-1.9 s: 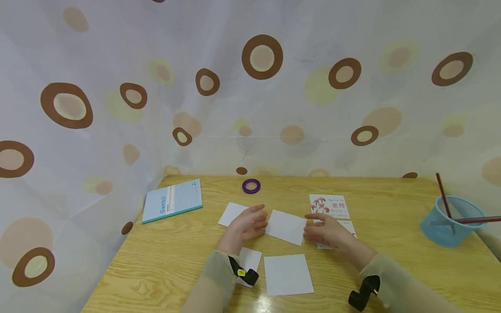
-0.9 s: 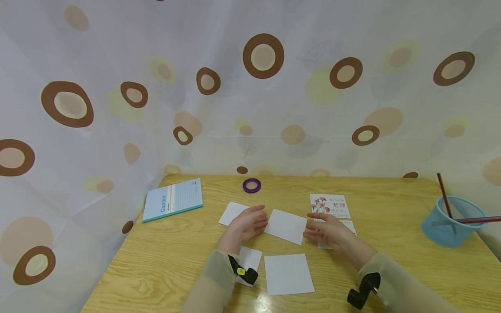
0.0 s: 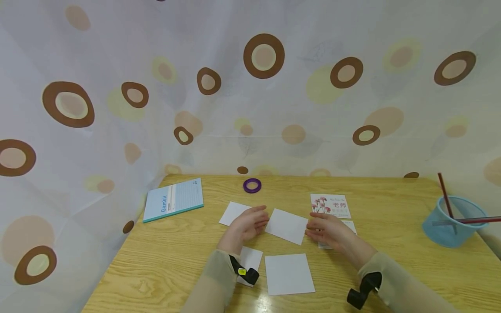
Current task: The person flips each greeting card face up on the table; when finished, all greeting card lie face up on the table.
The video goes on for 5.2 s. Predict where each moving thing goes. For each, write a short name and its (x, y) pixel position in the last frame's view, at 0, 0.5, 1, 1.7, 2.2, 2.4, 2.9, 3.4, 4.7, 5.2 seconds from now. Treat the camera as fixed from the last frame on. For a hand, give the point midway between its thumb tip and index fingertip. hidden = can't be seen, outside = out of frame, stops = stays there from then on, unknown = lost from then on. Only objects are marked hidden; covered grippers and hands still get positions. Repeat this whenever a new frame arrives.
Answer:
sunflower greeting card with white back: (287, 226) (287, 226) (286, 225) (287, 219) (287, 213) (287, 211) (286, 208) (287, 209) (292, 207) (293, 205)
right hand: (313, 216) (315, 215) (314, 216) (311, 213) (312, 209) (312, 208) (310, 209) (309, 206) (314, 205) (315, 204)

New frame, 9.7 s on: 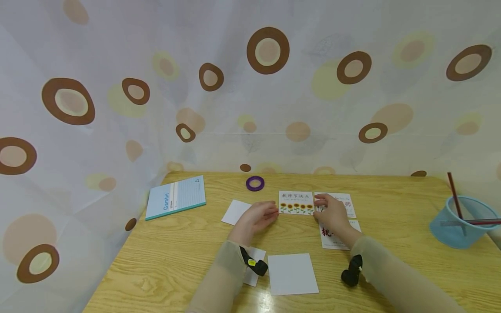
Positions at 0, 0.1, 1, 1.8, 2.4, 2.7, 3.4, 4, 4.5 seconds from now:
plum blossom greeting card with white back: (293, 274) (293, 274) (293, 274) (293, 274) (293, 274) (293, 274) (293, 273) (292, 271) (291, 263)
left hand: (280, 202) (279, 203) (280, 216) (278, 222) (280, 228) (280, 228) (282, 231) stops
right hand: (317, 202) (317, 202) (314, 221) (310, 246) (306, 266) (306, 271) (307, 274) (308, 272) (307, 261)

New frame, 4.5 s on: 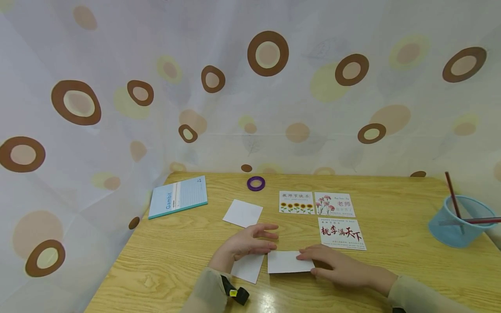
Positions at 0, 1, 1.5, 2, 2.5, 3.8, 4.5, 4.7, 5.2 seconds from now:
plum blossom greeting card with white back: (290, 262) (290, 251) (292, 246) (292, 242) (293, 241) (295, 233) (296, 230) stops
left hand: (281, 232) (283, 235) (281, 237) (280, 233) (279, 230) (281, 224) stops
right hand: (307, 259) (309, 244) (311, 239) (313, 234) (314, 230) (318, 219) (319, 214) stops

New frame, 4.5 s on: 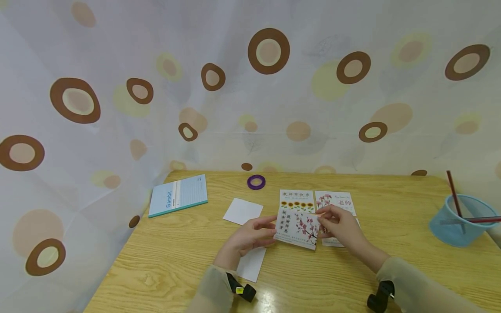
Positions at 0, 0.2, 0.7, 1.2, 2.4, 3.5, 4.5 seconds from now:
right hand: (320, 213) (320, 213) (319, 213) (320, 213) (317, 220) (316, 229) (316, 229)

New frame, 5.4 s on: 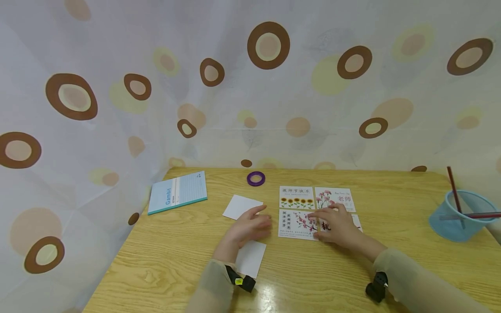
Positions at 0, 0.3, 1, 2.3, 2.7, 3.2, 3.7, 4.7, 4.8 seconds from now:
left hand: (272, 209) (266, 206) (250, 204) (233, 203) (228, 203) (226, 204) (227, 206) stops
right hand: (314, 222) (310, 217) (294, 208) (270, 209) (261, 214) (256, 216) (256, 216) (257, 211) (257, 210)

